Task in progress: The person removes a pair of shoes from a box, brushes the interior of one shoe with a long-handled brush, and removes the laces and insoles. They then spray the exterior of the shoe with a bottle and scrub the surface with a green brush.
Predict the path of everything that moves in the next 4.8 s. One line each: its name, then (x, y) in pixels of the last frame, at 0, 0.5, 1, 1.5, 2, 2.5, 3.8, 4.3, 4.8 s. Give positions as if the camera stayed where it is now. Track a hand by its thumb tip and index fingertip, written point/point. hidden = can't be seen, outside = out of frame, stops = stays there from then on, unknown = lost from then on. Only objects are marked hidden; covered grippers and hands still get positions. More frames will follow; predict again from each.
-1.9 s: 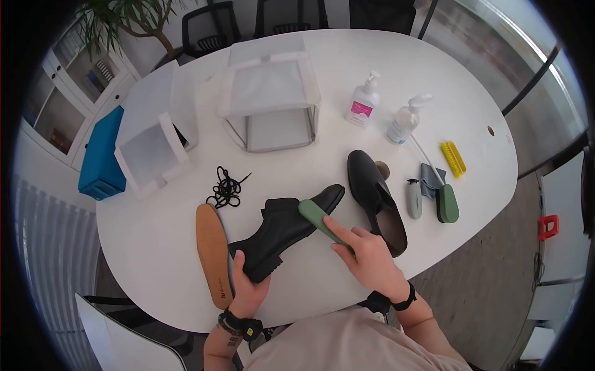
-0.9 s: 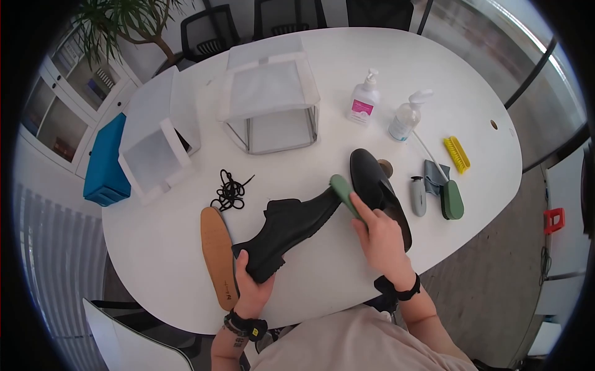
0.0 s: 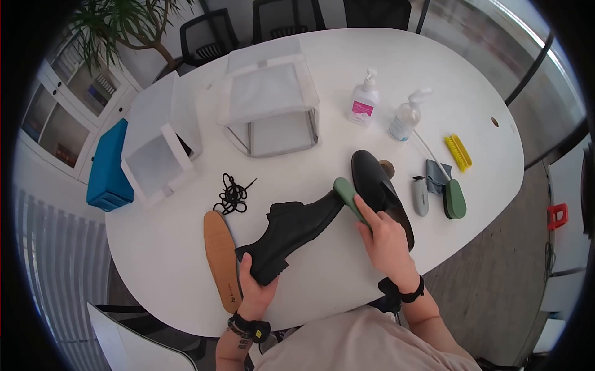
green shoe brush: (352, 201) (336, 216) (346, 205) (345, 203) (349, 199) (347, 206) (302, 245) (273, 272) (266, 269)
right hand: (357, 229)/(354, 198) (349, 239)/(343, 208) (351, 230)/(351, 198) (352, 227)/(351, 197) (354, 230)/(349, 200) (359, 226)/(355, 196) (320, 265)/(305, 239) (297, 288)/(275, 270) (298, 288)/(265, 273)

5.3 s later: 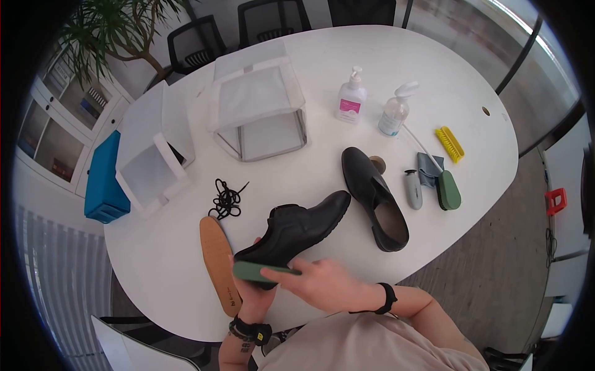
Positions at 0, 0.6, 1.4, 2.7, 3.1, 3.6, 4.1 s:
green shoe brush: (265, 273) (276, 264) (304, 236) (325, 220) (321, 227) (326, 226) (334, 219)
right hand: (296, 282)/(267, 264) (300, 276)/(280, 254) (318, 260)/(305, 235) (333, 246)/(325, 218) (335, 250)/(324, 223) (340, 247)/(332, 220) (347, 240)/(342, 212)

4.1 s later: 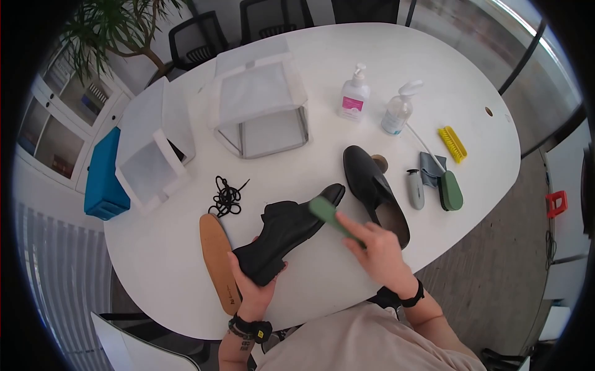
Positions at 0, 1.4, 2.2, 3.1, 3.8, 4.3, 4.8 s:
black leather shoe: (284, 231) (286, 231) (283, 244) (286, 243) (286, 244) (287, 243) hidden
green shoe brush: (335, 219) (332, 218) (330, 229) (342, 217) (343, 216) (335, 223) (333, 231)
left hand: (225, 253)/(258, 239) (230, 255)/(259, 239) (223, 268)/(239, 236) (234, 250)/(255, 240) stops
right hand: (347, 240)/(343, 212) (349, 236)/(340, 206) (341, 253)/(333, 224) (348, 246)/(345, 212) (353, 247)/(345, 214) (350, 251)/(338, 221) (349, 256)/(339, 222)

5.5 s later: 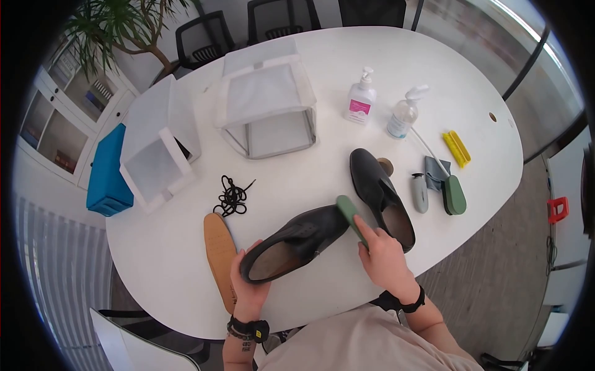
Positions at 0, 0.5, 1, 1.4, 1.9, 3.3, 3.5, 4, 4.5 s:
green shoe brush: (353, 219) (340, 231) (341, 231) (337, 230) (336, 231) (347, 221) (347, 219) (336, 230) (351, 220)

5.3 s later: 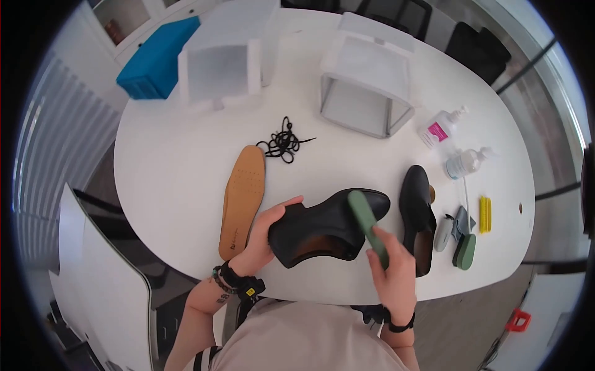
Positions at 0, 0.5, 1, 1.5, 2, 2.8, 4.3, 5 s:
black leather shoe: (325, 225) (326, 237) (320, 245) (323, 245) (329, 237) (330, 230) (331, 231) (331, 218)
green shoe brush: (369, 226) (317, 253) (328, 259) (352, 243) (325, 263) (359, 234) (369, 232) (394, 220)
left hand: (277, 203)/(300, 198) (275, 205)/(310, 211) (272, 206)/(312, 219) (277, 210)/(313, 223) (278, 208)/(310, 218) (278, 205)/(304, 209) (280, 208)/(302, 210) (275, 204)/(297, 197)
right hand: (371, 252)/(374, 224) (339, 282)/(328, 259) (346, 292)/(338, 266) (354, 279)/(348, 254) (359, 279)/(352, 252) (371, 260)/(375, 235) (376, 264)/(383, 234) (384, 246)/(397, 221)

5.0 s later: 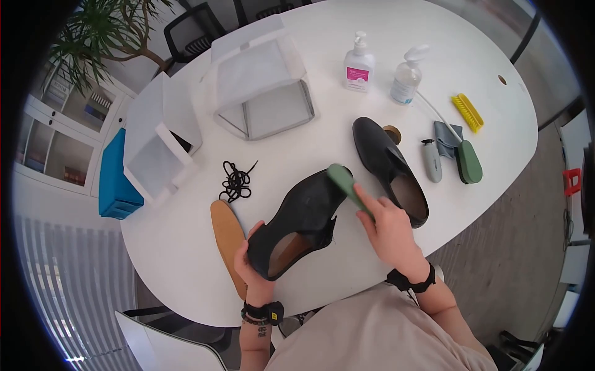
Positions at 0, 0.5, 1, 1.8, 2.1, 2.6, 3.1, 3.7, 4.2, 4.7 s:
green shoe brush: (351, 190) (327, 206) (329, 201) (338, 195) (344, 187) (337, 193) (336, 195) (238, 324) (240, 325) (250, 322)
right hand: (359, 219)/(353, 189) (353, 227)/(341, 197) (347, 229)/(336, 199) (352, 222)/(341, 195) (354, 218)/(344, 189) (355, 220)/(344, 192) (354, 222)/(342, 195) (293, 340)/(290, 310) outside/(295, 310) (298, 327)/(317, 288)

